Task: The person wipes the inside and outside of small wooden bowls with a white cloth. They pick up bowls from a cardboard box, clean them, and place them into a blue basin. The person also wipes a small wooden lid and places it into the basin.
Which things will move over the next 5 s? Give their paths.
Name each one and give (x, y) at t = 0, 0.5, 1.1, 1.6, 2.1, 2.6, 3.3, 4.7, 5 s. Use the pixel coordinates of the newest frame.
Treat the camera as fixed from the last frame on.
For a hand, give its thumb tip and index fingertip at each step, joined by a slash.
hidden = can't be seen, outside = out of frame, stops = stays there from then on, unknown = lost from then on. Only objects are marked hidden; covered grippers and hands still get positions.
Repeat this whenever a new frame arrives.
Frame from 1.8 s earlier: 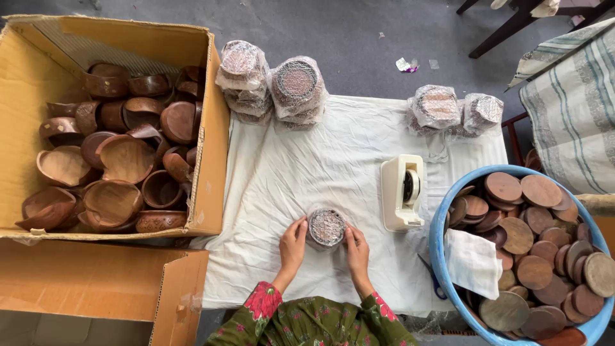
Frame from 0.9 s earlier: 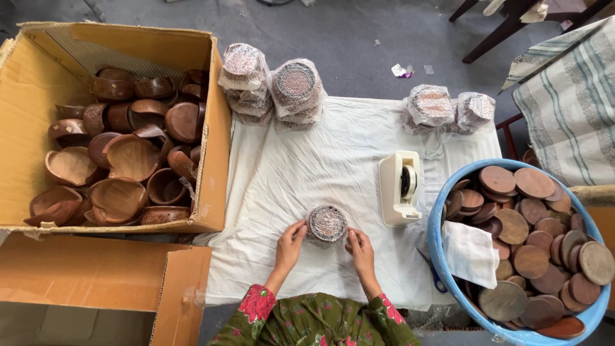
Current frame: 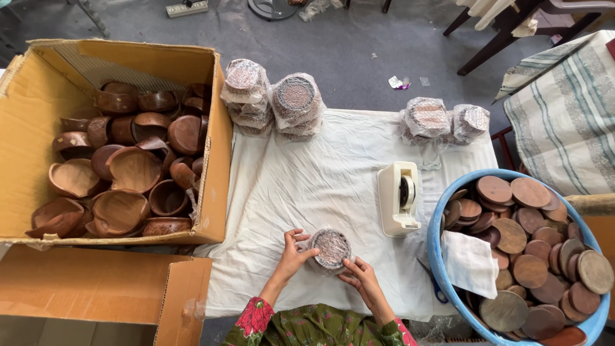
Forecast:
bubble-wrapped wooden coaster set: (330, 250) (344, 241) (309, 97) (301, 87) (296, 84) (290, 85) (296, 90) stops
white wiping cloth: (470, 261) (470, 261) (470, 261) (470, 261) (470, 261) (470, 261) (470, 261) (447, 256) (444, 258)
left hand: (317, 251)/(301, 230) (297, 234)/(293, 230) (288, 237)/(286, 228) (289, 238)/(287, 228) (290, 236)/(288, 226) (291, 235)/(288, 226) (294, 237)/(290, 231) (312, 269)/(310, 260) (321, 280)/(320, 274)
right hand: (347, 261)/(341, 258) (359, 252)/(355, 253) (321, 110)/(323, 110) (312, 97)/(324, 102) (291, 112)/(308, 59) (283, 108)/(298, 65) (289, 133)/(306, 98) (464, 259)/(499, 248) (463, 269)/(496, 252)

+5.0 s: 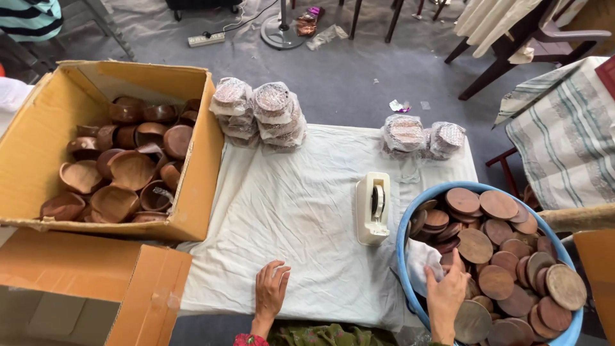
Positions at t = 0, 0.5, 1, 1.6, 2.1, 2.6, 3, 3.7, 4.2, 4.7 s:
white wiping cloth: (422, 263) (353, 288) (320, 243) (341, 266) (329, 258) (313, 256) (316, 258) (328, 262) (336, 257) (313, 233)
small wooden bowl: (131, 170) (131, 170) (131, 170) (131, 170) (131, 170) (137, 172) (138, 168) (130, 159) (259, 204) (301, 232)
left hand: (287, 274)/(287, 268) (346, 291)/(341, 263) (329, 253)/(319, 247) (238, 215)/(231, 195) (124, 212)/(109, 204) (128, 198)/(125, 188) (149, 175)/(140, 176) (115, 153)/(123, 151) (258, 197)/(267, 196) (306, 220)/(314, 221)
right hand: (426, 268)/(457, 250) (365, 288)/(372, 262) (365, 284)/(373, 259) (346, 263)/(338, 262) (324, 255)/(322, 253) (305, 250)/(304, 250) (305, 253)/(304, 253) (320, 258)/(319, 258) (333, 259)/(332, 254) (306, 243)/(309, 223)

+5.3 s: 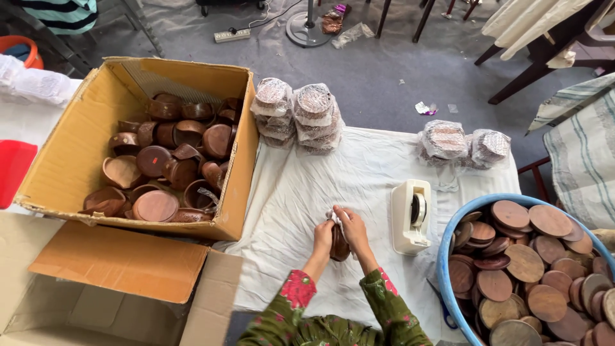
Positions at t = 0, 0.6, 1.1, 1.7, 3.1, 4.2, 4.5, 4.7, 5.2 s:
white wiping cloth: (335, 219) (330, 232) (342, 229) (349, 224) (328, 221) (346, 233) (334, 228) (344, 233) (332, 230)
small wooden bowl: (338, 242) (332, 250) (336, 245) (338, 230) (340, 233) (334, 231) (338, 228) stops
left hand: (332, 219)/(337, 227) (255, 244)/(255, 239) (325, 242)/(327, 238) (345, 233)/(347, 226) (317, 218)/(327, 219) (337, 259)/(315, 224) (326, 253)/(314, 223) (333, 252)/(314, 223) (325, 250)/(314, 225)
right hand: (337, 208)/(332, 214) (332, 230)/(331, 224) (345, 226)/(342, 221) (356, 241)/(354, 220) (321, 235)/(331, 211) (339, 242)/(346, 220) (325, 238)/(333, 215) (337, 244)/(345, 223) (320, 246)/(326, 222)

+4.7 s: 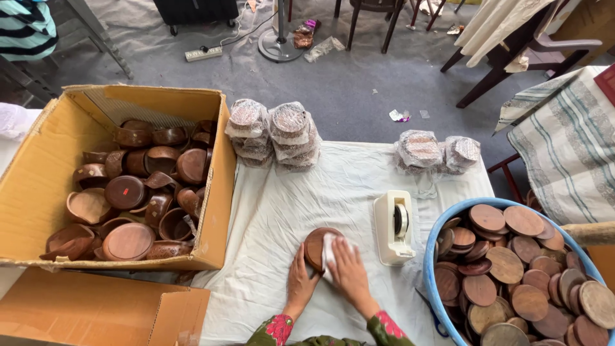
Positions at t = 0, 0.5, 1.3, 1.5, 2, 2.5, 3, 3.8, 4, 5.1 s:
white wiping cloth: (332, 252) (319, 250) (352, 251) (340, 242) (325, 233) (318, 246) (330, 244) (341, 255) (351, 255) (341, 247)
small wooden bowl: (324, 249) (328, 247) (333, 251) (331, 253) (322, 255) (311, 241) (323, 255) (333, 258) (342, 257) (328, 246)
left hand: (322, 272)/(300, 244) (314, 270)/(301, 245) (340, 274)/(326, 234) (349, 274)/(318, 238) (319, 250)/(314, 229) (305, 225)/(310, 215) (318, 246)/(312, 225) (345, 279)/(328, 236) (352, 281)/(339, 236) (339, 271)/(320, 223)
right hand: (326, 264)/(331, 242) (309, 268)/(312, 242) (352, 252)/(355, 239) (342, 233)/(340, 227) (322, 228)/(337, 218) (318, 240)/(325, 224) (318, 221)/(318, 216) (338, 234)/(337, 222) (343, 226)/(343, 218) (343, 234)/(346, 226)

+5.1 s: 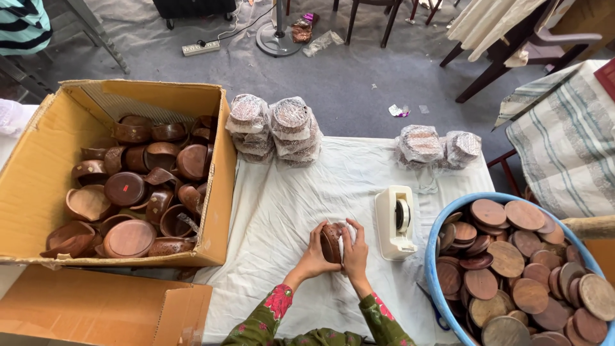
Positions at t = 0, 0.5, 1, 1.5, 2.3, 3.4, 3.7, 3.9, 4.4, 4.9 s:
white wiping cloth: (344, 244) (339, 243) (333, 237) (337, 240) (331, 240) (331, 242) (334, 238) (335, 230) (333, 231) (325, 241)
small wooden bowl: (332, 243) (321, 230) (323, 223) (330, 242) (327, 246) (324, 249) (328, 248) (326, 237) (327, 248) (317, 233)
left hand: (342, 268)/(323, 220) (329, 237)/(313, 210) (329, 219)/(316, 203) (329, 223)/(330, 216) (325, 215)/(333, 216) (318, 217)/(325, 218) (325, 231)/(323, 224) (320, 213)/(322, 211) (328, 220)/(331, 219) (320, 208)/(316, 206)
right hand: (346, 230)/(349, 223) (351, 233)/(349, 222) (333, 229)/(338, 217) (341, 222)/(343, 216) (332, 229)/(339, 217) (331, 240)/(336, 224) (334, 230)/(336, 224) (332, 222)/(347, 211) (331, 223)/(338, 212) (320, 237)/(329, 223)

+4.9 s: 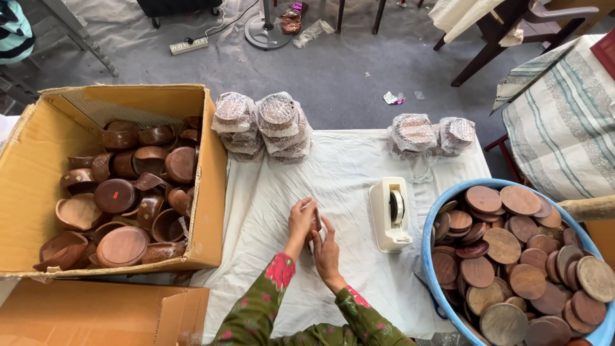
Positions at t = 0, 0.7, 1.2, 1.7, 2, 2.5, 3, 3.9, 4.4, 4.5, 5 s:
white wiping cloth: (320, 235) (321, 241) (321, 231) (330, 242) (325, 234) (337, 247) (331, 249) (325, 242) (322, 237) stops
small wooden bowl: (313, 227) (334, 249) (337, 245) (336, 246) (336, 244) (334, 245) (334, 247) (335, 243) stops
left hand: (314, 202)/(311, 200) (337, 277)/(304, 232) (336, 270)/(313, 232) (340, 271)/(315, 231) (335, 267)/(314, 233) (337, 268)/(315, 234) (338, 269)/(314, 235) (337, 264)/(316, 232) (282, 277)/(278, 243) (290, 272)/(284, 238) (323, 265)/(315, 230)
right hand: (315, 231)/(324, 217) (327, 255)/(325, 246) (326, 247)/(325, 239) (328, 254)/(333, 250) (323, 252)/(322, 237) (344, 251)/(344, 247) (327, 249)/(336, 252) (327, 245)/(326, 232) stops

